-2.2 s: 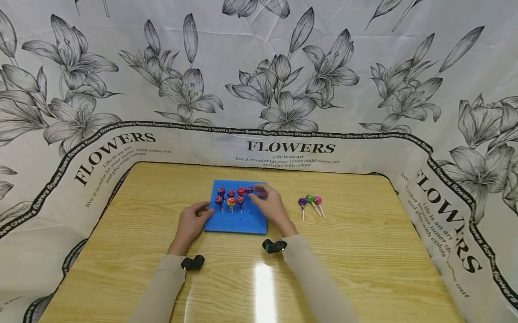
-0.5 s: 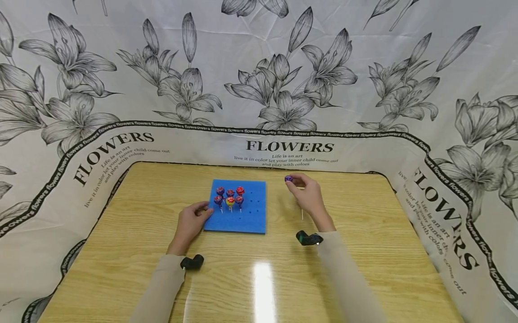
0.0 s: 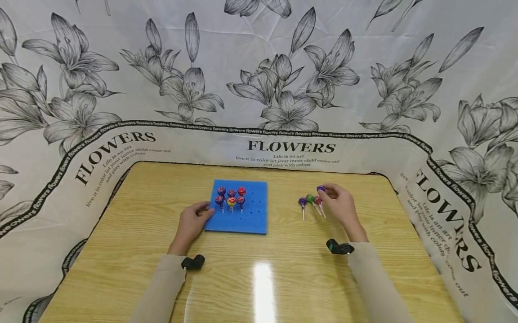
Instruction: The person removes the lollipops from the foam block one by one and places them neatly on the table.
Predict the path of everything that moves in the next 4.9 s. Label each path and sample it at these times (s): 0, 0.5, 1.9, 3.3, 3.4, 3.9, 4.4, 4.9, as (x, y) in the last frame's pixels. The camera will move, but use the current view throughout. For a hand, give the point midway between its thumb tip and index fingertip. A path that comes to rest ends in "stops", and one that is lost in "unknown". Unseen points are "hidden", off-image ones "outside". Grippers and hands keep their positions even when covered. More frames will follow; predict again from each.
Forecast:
purple lollipop: (321, 189) (327, 198) (323, 204) stops
right hand: (327, 187) (335, 197) (334, 199) (253, 189) stops

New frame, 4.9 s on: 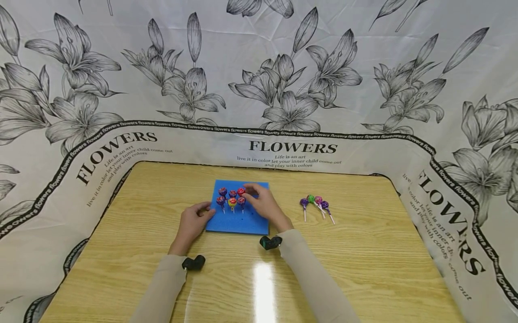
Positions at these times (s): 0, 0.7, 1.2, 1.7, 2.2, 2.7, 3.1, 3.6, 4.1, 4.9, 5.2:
red lollipop: (241, 192) (244, 188) (272, 177) (323, 184) (339, 200) (336, 206) stops
right hand: (251, 190) (252, 187) (279, 177) (329, 183) (345, 199) (342, 204) stops

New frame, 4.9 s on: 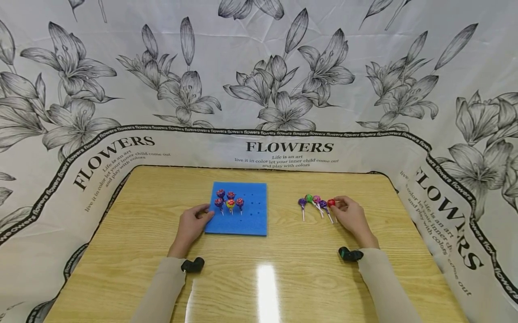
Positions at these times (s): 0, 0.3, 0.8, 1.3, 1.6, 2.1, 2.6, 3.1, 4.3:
purple lollipop: (240, 203) (240, 203) (240, 203) (240, 203) (240, 203) (240, 203) (239, 203) (240, 200) (288, 183)
right hand: (339, 202) (341, 203) (342, 200) (330, 183) (301, 182) (261, 194) (247, 200) (247, 201) (295, 183)

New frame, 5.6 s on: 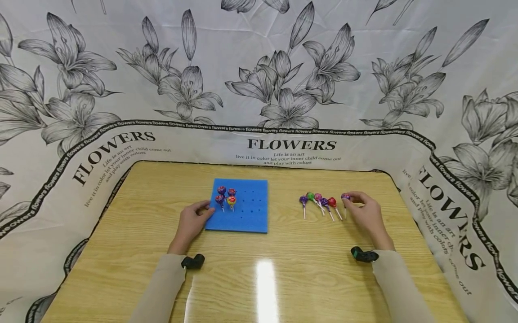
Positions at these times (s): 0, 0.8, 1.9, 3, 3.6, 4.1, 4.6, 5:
right hand: (351, 196) (347, 199) (348, 199) (342, 191) (294, 198) (256, 204) (240, 199) (238, 200)

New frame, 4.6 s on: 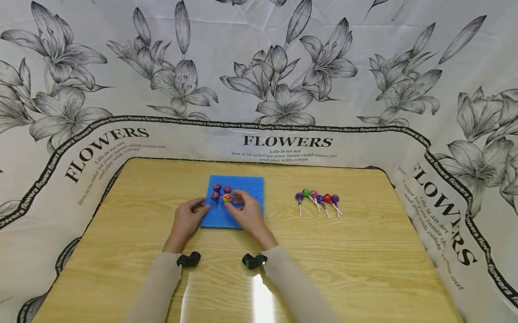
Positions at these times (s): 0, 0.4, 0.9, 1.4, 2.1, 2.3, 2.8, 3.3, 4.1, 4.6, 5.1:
yellow lollipop: (227, 197) (227, 198) (227, 199) (228, 197) (250, 186) (259, 185) (284, 186) (315, 185) (343, 190) (346, 197) (345, 200)
right hand: (236, 197) (233, 198) (233, 198) (235, 196) (255, 186) (265, 185) (289, 186) (319, 184) (347, 190) (352, 196) (351, 198)

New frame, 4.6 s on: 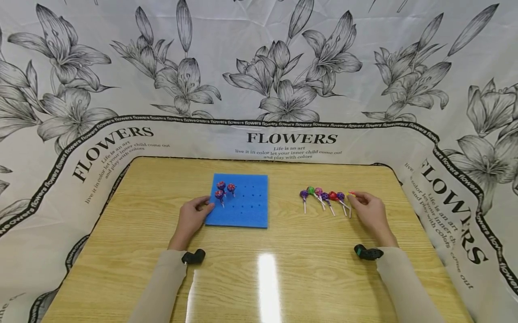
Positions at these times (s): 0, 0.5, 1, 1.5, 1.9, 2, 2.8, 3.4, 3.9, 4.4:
right hand: (357, 194) (356, 196) (355, 195) (360, 188) (337, 173) (321, 171) (250, 182) (239, 186) stops

